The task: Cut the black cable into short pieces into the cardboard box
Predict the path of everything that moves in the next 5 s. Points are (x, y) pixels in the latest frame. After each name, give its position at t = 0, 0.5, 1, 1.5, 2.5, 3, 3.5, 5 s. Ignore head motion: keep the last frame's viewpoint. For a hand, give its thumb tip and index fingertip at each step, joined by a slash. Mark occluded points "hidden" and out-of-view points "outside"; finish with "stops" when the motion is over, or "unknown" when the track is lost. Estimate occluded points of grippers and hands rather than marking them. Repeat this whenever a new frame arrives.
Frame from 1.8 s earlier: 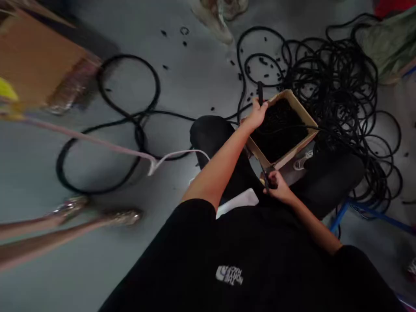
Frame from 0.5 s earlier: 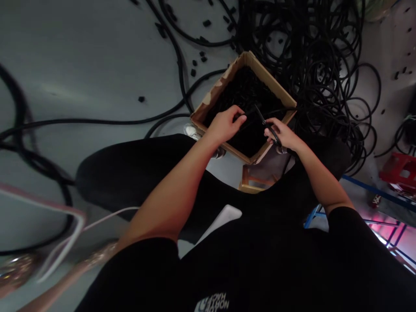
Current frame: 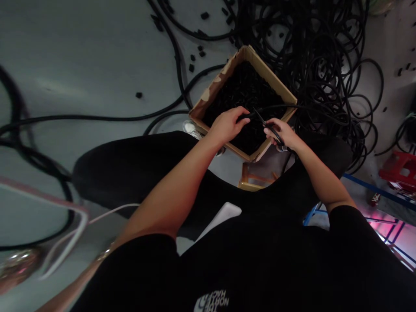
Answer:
left hand: (249, 122)/(251, 118) (248, 122)/(249, 124) (247, 120)/(244, 124) (251, 125)/(250, 123) (252, 121)/(248, 130) (250, 115)/(245, 117) stops

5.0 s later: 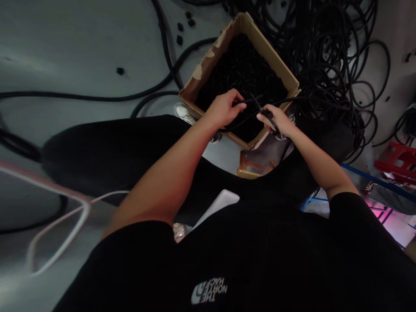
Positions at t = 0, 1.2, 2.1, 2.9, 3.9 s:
black-handled scissors: (265, 113) (265, 112) (261, 115) (258, 101) (269, 113)
black rubber cable: (245, 101) (245, 101) (245, 101) (231, 63) (255, 98)
left hand: (248, 106)/(246, 102) (247, 108)/(246, 105) (250, 109)/(247, 103) (252, 73)/(246, 71) (255, 104)/(254, 102)

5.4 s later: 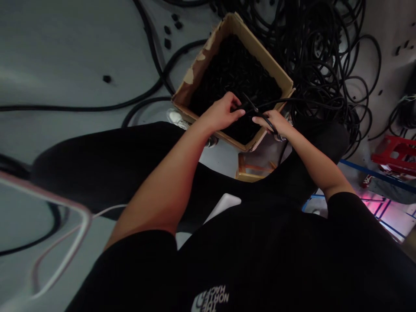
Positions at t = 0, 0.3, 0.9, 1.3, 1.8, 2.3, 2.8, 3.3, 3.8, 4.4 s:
black-handled scissors: (259, 114) (260, 115) (262, 115) (264, 116) (263, 122) (262, 116) (263, 119) (263, 120) (264, 114) (267, 112)
black rubber cable: (243, 107) (242, 105) (239, 104) (238, 99) (247, 111) (242, 102) (247, 107) (250, 109) (243, 105) (244, 104)
left hand: (245, 112)/(242, 103) (242, 109)/(242, 106) (237, 103)/(238, 113) (234, 102)/(238, 107) (252, 114)/(250, 113) (240, 100)/(240, 109) (246, 111)/(246, 117) (250, 113)/(251, 115) (247, 113)/(244, 104) (249, 109)/(244, 108)
right hand: (244, 118)/(262, 123) (244, 120)/(262, 123) (247, 121)/(264, 123) (248, 122)/(266, 123) (245, 127)/(258, 126) (248, 122)/(263, 123) (257, 132)/(258, 124) (258, 132)/(260, 125) (248, 118)/(263, 122) (249, 114)/(263, 118)

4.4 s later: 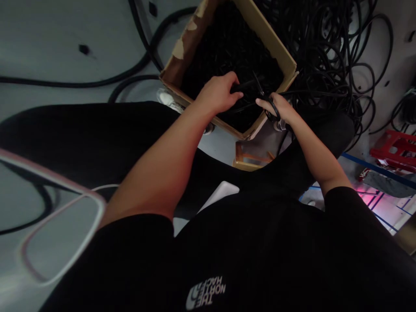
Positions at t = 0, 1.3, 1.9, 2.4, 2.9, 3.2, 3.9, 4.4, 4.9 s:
black-handled scissors: (266, 98) (268, 99) (266, 104) (265, 102) (266, 106) (263, 104) (262, 104) (261, 104) (263, 109)
black rubber cable: (242, 87) (245, 92) (249, 94) (247, 91) (240, 84) (247, 93) (243, 92) (241, 87) (248, 88)
left hand: (247, 93)/(242, 92) (241, 96)/(240, 102) (253, 101)/(247, 108) (252, 97)/(248, 102) (252, 85)/(242, 88) (253, 98)/(247, 96) (247, 95)/(246, 95) (241, 91)/(242, 92) (256, 96)/(244, 90)
right hand: (247, 99)/(262, 104) (250, 104)/(267, 100) (252, 113)/(262, 105) (253, 106)/(264, 102) (252, 116)/(261, 107) (244, 111)/(256, 103) unknown

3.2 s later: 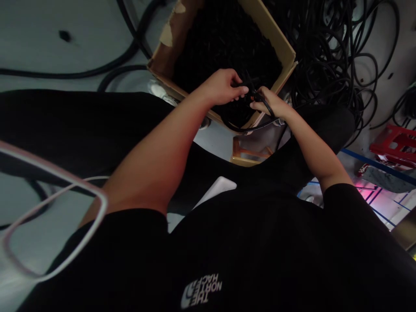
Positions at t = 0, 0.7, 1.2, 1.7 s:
black rubber cable: (244, 85) (239, 83) (238, 78) (245, 79)
left hand: (250, 90)/(243, 88) (243, 87)/(242, 87) (238, 83)/(239, 84) (253, 88)/(240, 82)

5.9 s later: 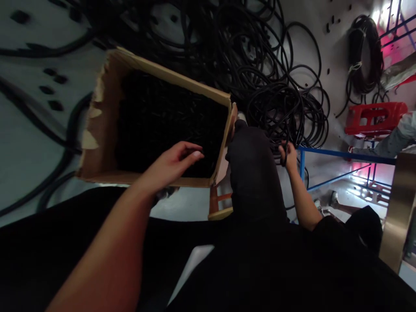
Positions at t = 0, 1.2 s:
left hand: (203, 152)/(200, 150) (179, 125)/(175, 115)

